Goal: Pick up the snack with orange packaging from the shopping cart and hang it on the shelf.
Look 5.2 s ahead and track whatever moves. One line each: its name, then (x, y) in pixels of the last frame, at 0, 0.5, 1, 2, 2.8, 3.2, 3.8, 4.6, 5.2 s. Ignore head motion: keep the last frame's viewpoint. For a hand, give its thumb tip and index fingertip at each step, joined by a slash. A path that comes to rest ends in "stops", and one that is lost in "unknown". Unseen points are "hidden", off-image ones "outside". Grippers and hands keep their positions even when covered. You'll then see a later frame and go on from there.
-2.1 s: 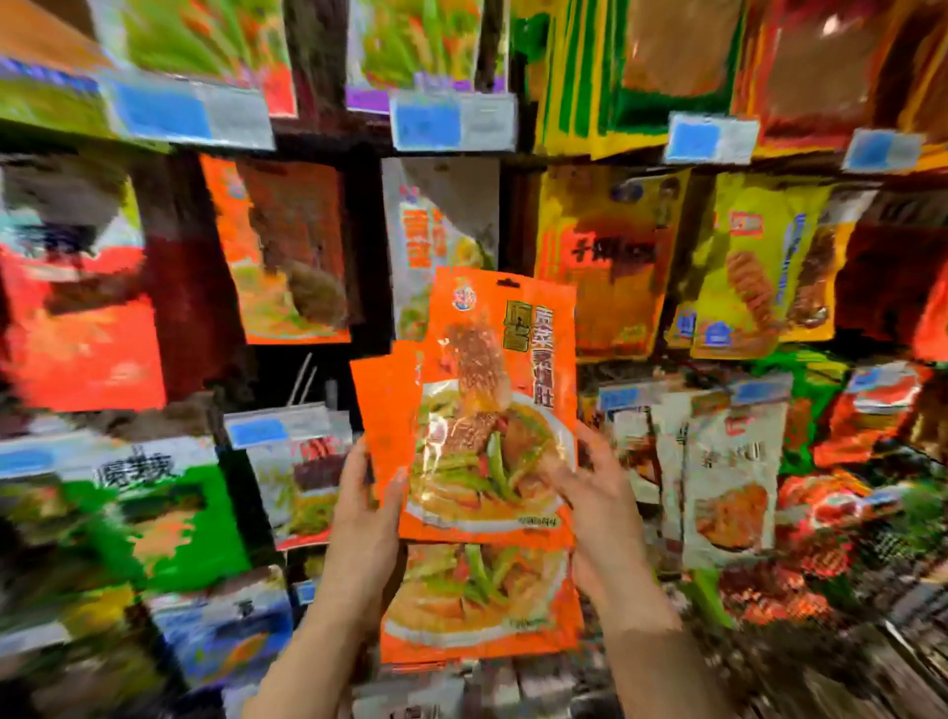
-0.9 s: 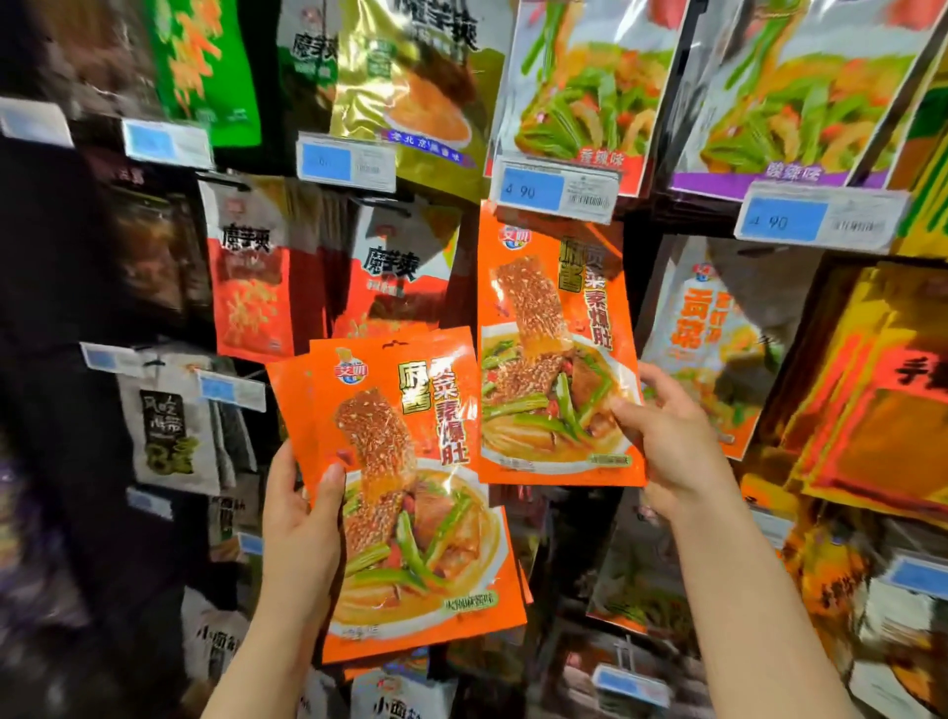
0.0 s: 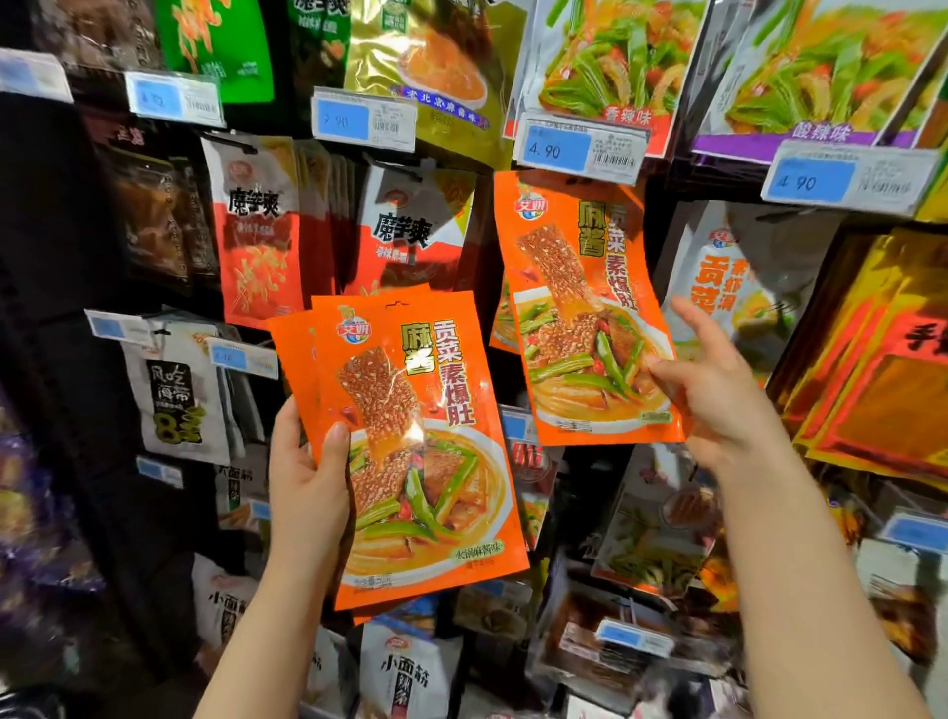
orange snack packet: (588, 308) (594, 295) (550, 278) (576, 254) hidden hidden hidden hidden hidden
orange snack packet: (418, 449) (415, 447) (402, 451) (497, 410) (575, 318) (574, 312) (551, 282) (573, 230) hidden
orange snack packet: hidden hidden hidden (387, 415) (443, 434) (446, 436) (407, 438) (524, 376) (580, 312)
orange snack packet: hidden hidden hidden hidden hidden hidden hidden (404, 416) (374, 424)
left hand: (342, 419)/(330, 380) (341, 420)/(328, 382) (326, 420)/(316, 384) (385, 388)/(361, 367) (369, 387)/(355, 356) (375, 389)/(356, 358) (334, 402)/(323, 371) (363, 384)/(366, 363) (307, 386)/(313, 364)
right hand: (640, 363)/(656, 300) (614, 315)/(632, 289) (549, 342)/(584, 297) (535, 382)/(574, 324) (634, 286)/(642, 228) (629, 275)/(632, 222) (577, 285)/(596, 244) (537, 373)/(582, 286) (594, 302)/(624, 237)

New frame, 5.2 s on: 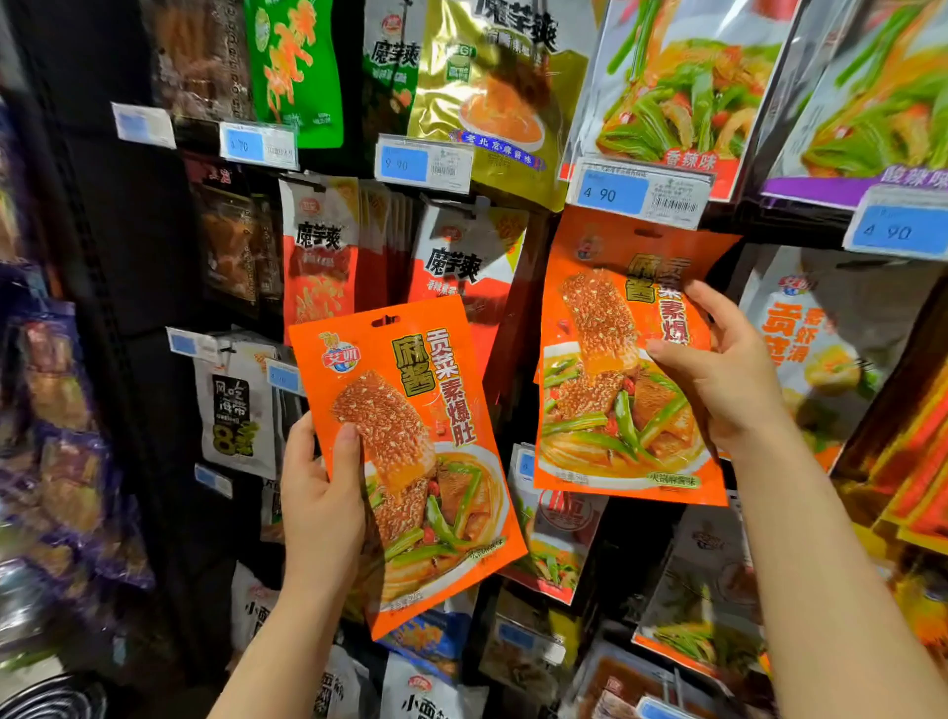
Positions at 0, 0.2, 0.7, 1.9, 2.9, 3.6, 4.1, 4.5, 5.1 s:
orange snack packet: (630, 359) (634, 358) (639, 340) (622, 314) hidden hidden hidden hidden hidden
orange snack packet: (407, 463) (415, 467) (414, 473) (538, 509) (617, 354) (598, 329) (607, 335) (615, 326) (615, 326)
left hand: (347, 419)/(354, 399) (354, 424)/(357, 403) (351, 430)/(357, 413) (476, 448)/(480, 427) (424, 457)/(422, 408) (435, 433)/(424, 401) (438, 439)/(430, 401) (443, 428)/(437, 399) (304, 296)/(267, 269)
right hand: (645, 349)/(681, 282) (653, 354)/(687, 280) (656, 326)/(691, 272) (550, 485)/(597, 387) (640, 355)/(680, 283) (603, 342)/(649, 304) (616, 350)/(665, 306) (596, 370)/(619, 326) (397, 308)/(442, 281)

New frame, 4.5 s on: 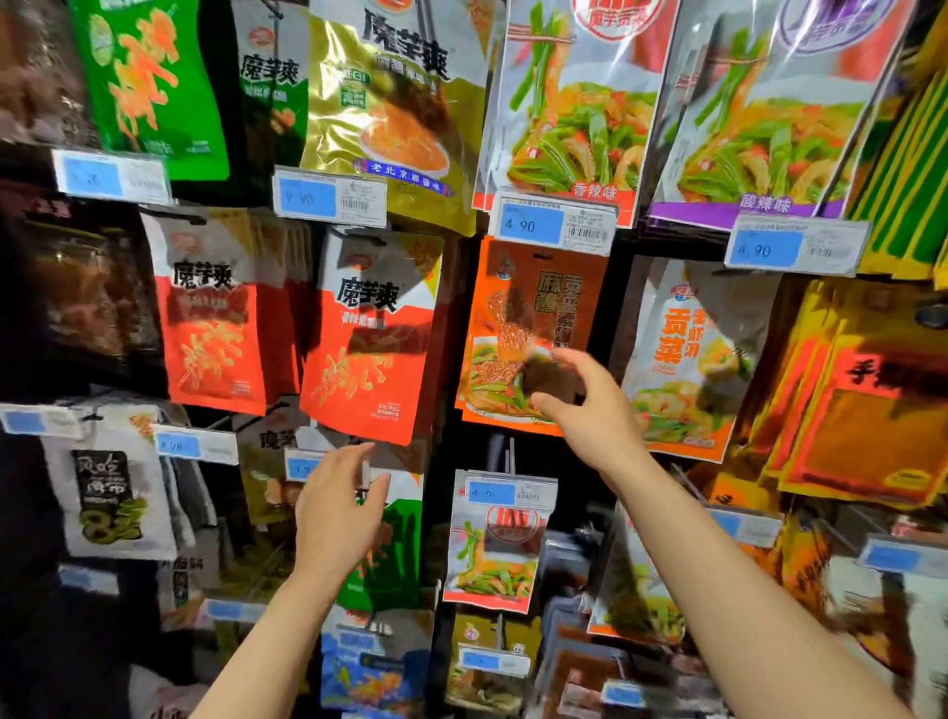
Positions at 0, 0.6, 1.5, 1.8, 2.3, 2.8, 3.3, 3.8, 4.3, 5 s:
left hand: (385, 471)/(372, 440) (199, 349)/(144, 321) (194, 324)/(162, 280) (212, 309)/(150, 242) (214, 311)/(131, 241) (367, 341)/(332, 269) (378, 395)/(316, 292) (378, 399)/(355, 330) (514, 331)/(472, 291) (515, 346)/(466, 307)
right hand: (534, 391)/(548, 345) (317, 351)/(362, 314) (205, 313)/(281, 305) (204, 274)/(284, 271) (236, 289)/(292, 285) (379, 329)/(446, 286) (370, 336)/(442, 313) (396, 344)/(462, 297) (542, 326)/(607, 307) (530, 343)/(591, 319)

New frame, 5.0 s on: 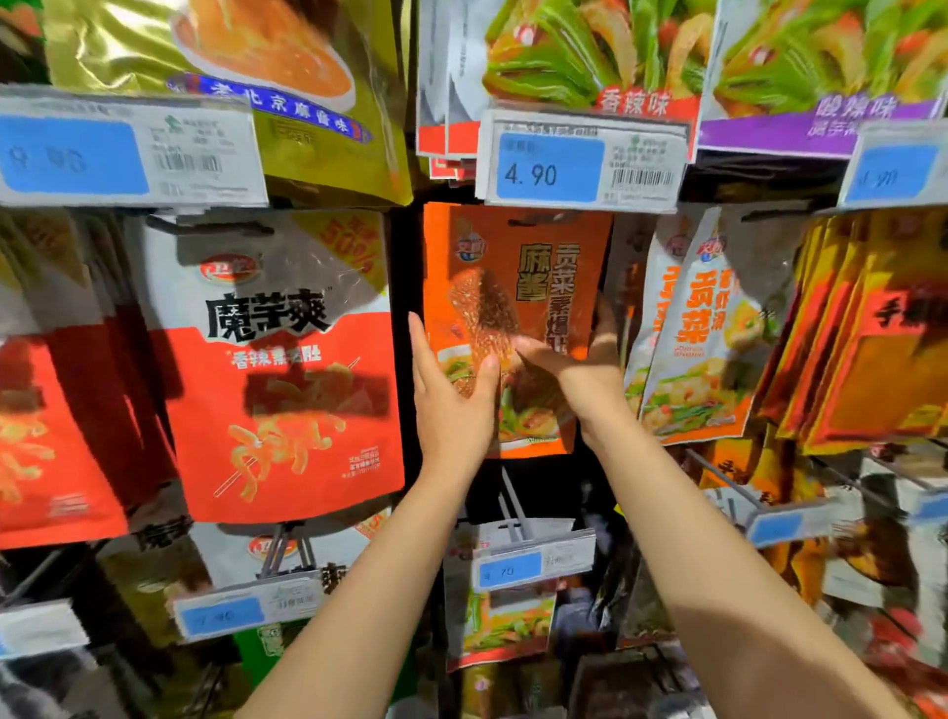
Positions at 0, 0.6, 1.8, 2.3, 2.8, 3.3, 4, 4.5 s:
orange snack packet: (511, 329) (484, 337) (484, 337) (484, 337) (484, 337) (484, 337) hidden hidden
left hand: (494, 353)/(413, 308) (613, 367)/(537, 315) (704, 333)/(651, 300) (738, 354)/(663, 310) (935, 339)/(814, 281) (920, 349)/(795, 303) outside/(880, 294) outside
right hand: (511, 344)/(575, 295) (690, 373)/(725, 304) (721, 326)/(738, 288) (755, 348)/(780, 295) (929, 334)/outside (888, 342)/(914, 305) outside outside

